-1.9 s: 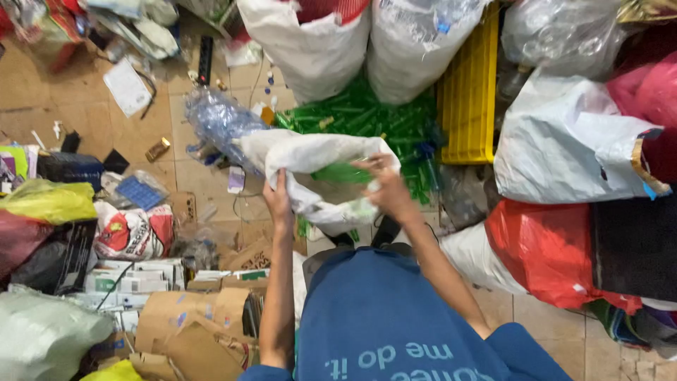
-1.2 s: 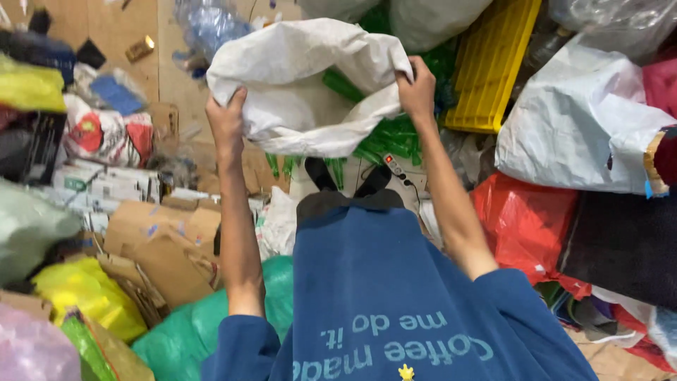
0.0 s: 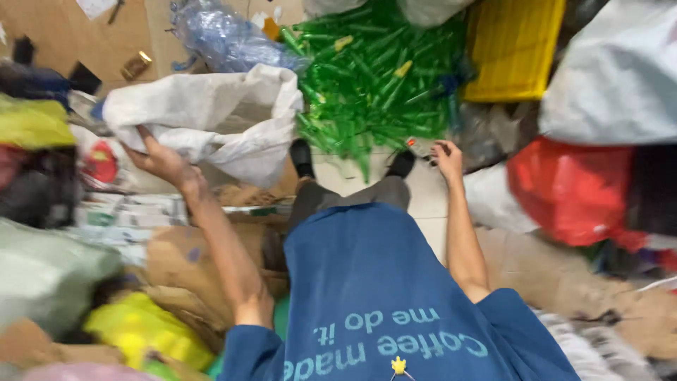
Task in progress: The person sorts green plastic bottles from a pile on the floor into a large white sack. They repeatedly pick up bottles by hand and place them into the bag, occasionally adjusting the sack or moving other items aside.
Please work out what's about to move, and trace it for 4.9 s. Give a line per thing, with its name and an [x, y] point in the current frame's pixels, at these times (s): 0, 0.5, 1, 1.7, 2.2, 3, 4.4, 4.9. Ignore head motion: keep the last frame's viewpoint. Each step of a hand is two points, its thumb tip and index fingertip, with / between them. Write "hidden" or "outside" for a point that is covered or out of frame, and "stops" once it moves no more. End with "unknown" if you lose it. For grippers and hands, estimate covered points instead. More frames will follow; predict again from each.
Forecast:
large white woven sack: [212, 122] [243, 87] [288, 75] [363, 111] [339, 126] [390, 122] [356, 136] hidden
left hand: [138, 127]/[120, 126] [173, 73]/[172, 59] [229, 45]/[229, 29] [332, 80]/[312, 59] [298, 95]/[291, 90] [376, 102]/[368, 91] [305, 123]/[301, 119] unknown
right hand: [436, 149]/[435, 144] [414, 193]/[413, 188] [407, 227]/[407, 223] [409, 183]/[410, 180] [400, 156]/[415, 156] [403, 178]/[409, 159] [437, 143]/[450, 131] [423, 132]/[427, 108]

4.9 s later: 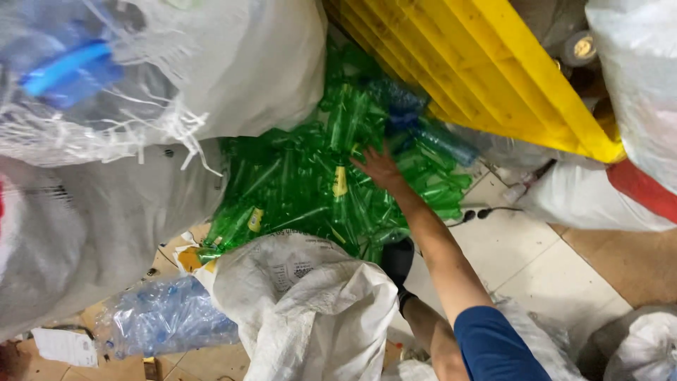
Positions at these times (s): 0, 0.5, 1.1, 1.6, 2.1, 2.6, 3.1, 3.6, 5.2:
large white woven sack: hidden hidden [296, 299] [278, 316] [265, 316] [253, 321] [315, 268] [355, 274] outside
bunch of green plastic bottles: [372, 180] [398, 236] outside outside outside hidden hidden hidden hidden
right hand: [377, 177]/[349, 154] [390, 248]/[402, 193] outside outside outside outside [392, 359]/[373, 345] outside unknown

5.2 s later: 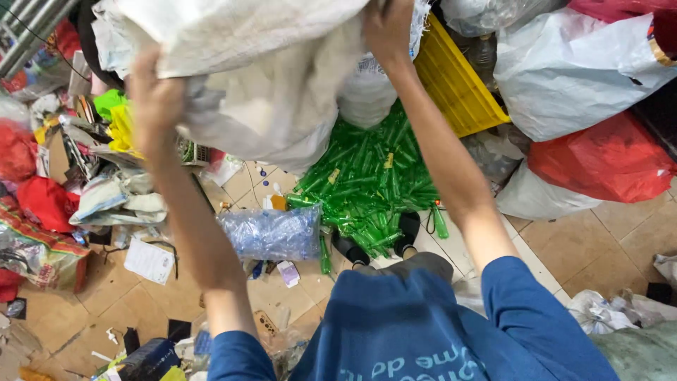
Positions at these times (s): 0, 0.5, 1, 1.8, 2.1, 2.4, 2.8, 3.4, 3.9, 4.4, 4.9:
large white woven sack: [264, 69] [269, 69] [272, 68] [275, 83] [294, 113] stops
clear bluish bag of bottles: [270, 233] [270, 233] [270, 233] [270, 233] [270, 233] [270, 233] [270, 233] [259, 241] [259, 239] [262, 238] [283, 258]
left hand: [179, 62]/[180, 52] [234, 49]/[190, 26] [204, 101]/[199, 57] [258, 80]/[222, 50] [233, 129]/[207, 119] [255, 258]/[247, 261] [290, 269]/[282, 274] [313, 246]/[303, 246] [262, 261]/[257, 262] unknown

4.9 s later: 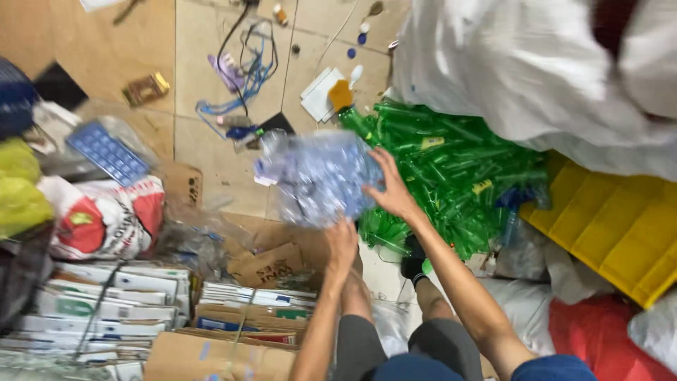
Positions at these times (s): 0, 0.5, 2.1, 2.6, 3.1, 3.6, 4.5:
clear bluish bag of bottles: [323, 178] [427, 371] hidden hidden hidden hidden hidden
yellowish-green plastic bottle: hidden hidden hidden hidden hidden [378, 170] [364, 175]
green plastic bottle: hidden hidden hidden hidden hidden [412, 182] [394, 180]
left hand: [349, 219]/[341, 208] [374, 323]/[391, 302] outside [347, 355]/[347, 354] [313, 299]/[306, 292] [365, 185]/[364, 180] [359, 192]/[355, 174]
right hand: [362, 189]/[369, 152] [399, 287]/[411, 260] unknown

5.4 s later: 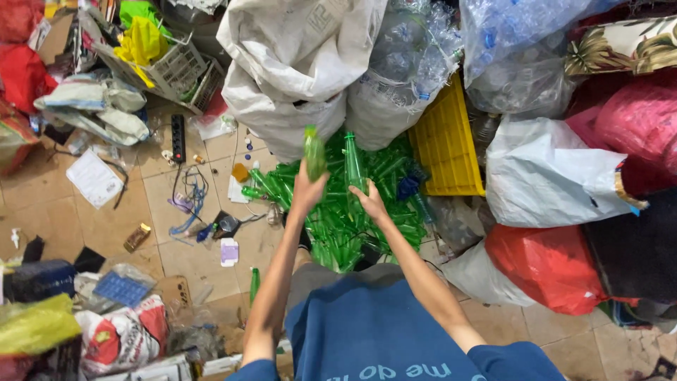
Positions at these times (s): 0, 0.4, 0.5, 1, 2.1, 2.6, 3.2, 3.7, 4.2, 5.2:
large white woven sack: [301, 48] [301, 48] [318, 16] [325, 17] [321, 68] [303, 87] [312, 83] [308, 59] [334, 43] [339, 16]
yellowish-green plastic bottle: [314, 153] [327, 16] [329, 17] [329, 17] hidden hidden hidden hidden hidden hidden
green plastic bottle: [354, 167] [353, 155] [354, 149] [339, 59] hidden hidden hidden hidden hidden hidden
left hand: [326, 173]/[318, 156] [312, 47]/[295, 33] [297, 48]/[281, 40] [287, 69]/[287, 32] [276, 70]/[271, 46] [243, 47]/[250, 50] [252, 115]/[234, 93] [278, 34]/[279, 19] outside [237, 8]/[259, 20]
right hand: [351, 187]/[355, 180] [346, 173]/[355, 168] [345, 162]/[349, 159] [344, 57]/[344, 55] unknown

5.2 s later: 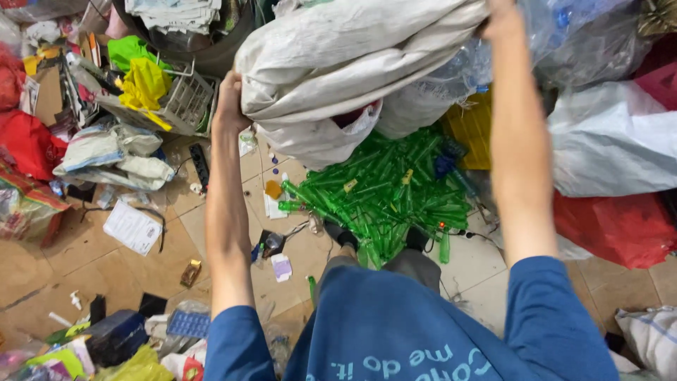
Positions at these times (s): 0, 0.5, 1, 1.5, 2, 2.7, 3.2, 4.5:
large white woven sack: [354, 58] [342, 77] [347, 65] [344, 79] [341, 100] [349, 73] [348, 59] [349, 69]
left hand: [237, 77]/[262, 80] [299, 64]/[297, 41] [263, 20]/[272, 26] [306, 106]/[265, 117] [298, 111]/[283, 110] [277, 66]/[252, 70] [297, 42]/[323, 9] [323, 69]/[325, 53]
right hand: outside [390, 76]/[443, 45] [466, 17]/[454, 18] [387, 68]/[413, 17] [402, 57]/[399, 43] [442, 15]/[440, 16] [363, 125]/[360, 104] [373, 75]/[366, 57]

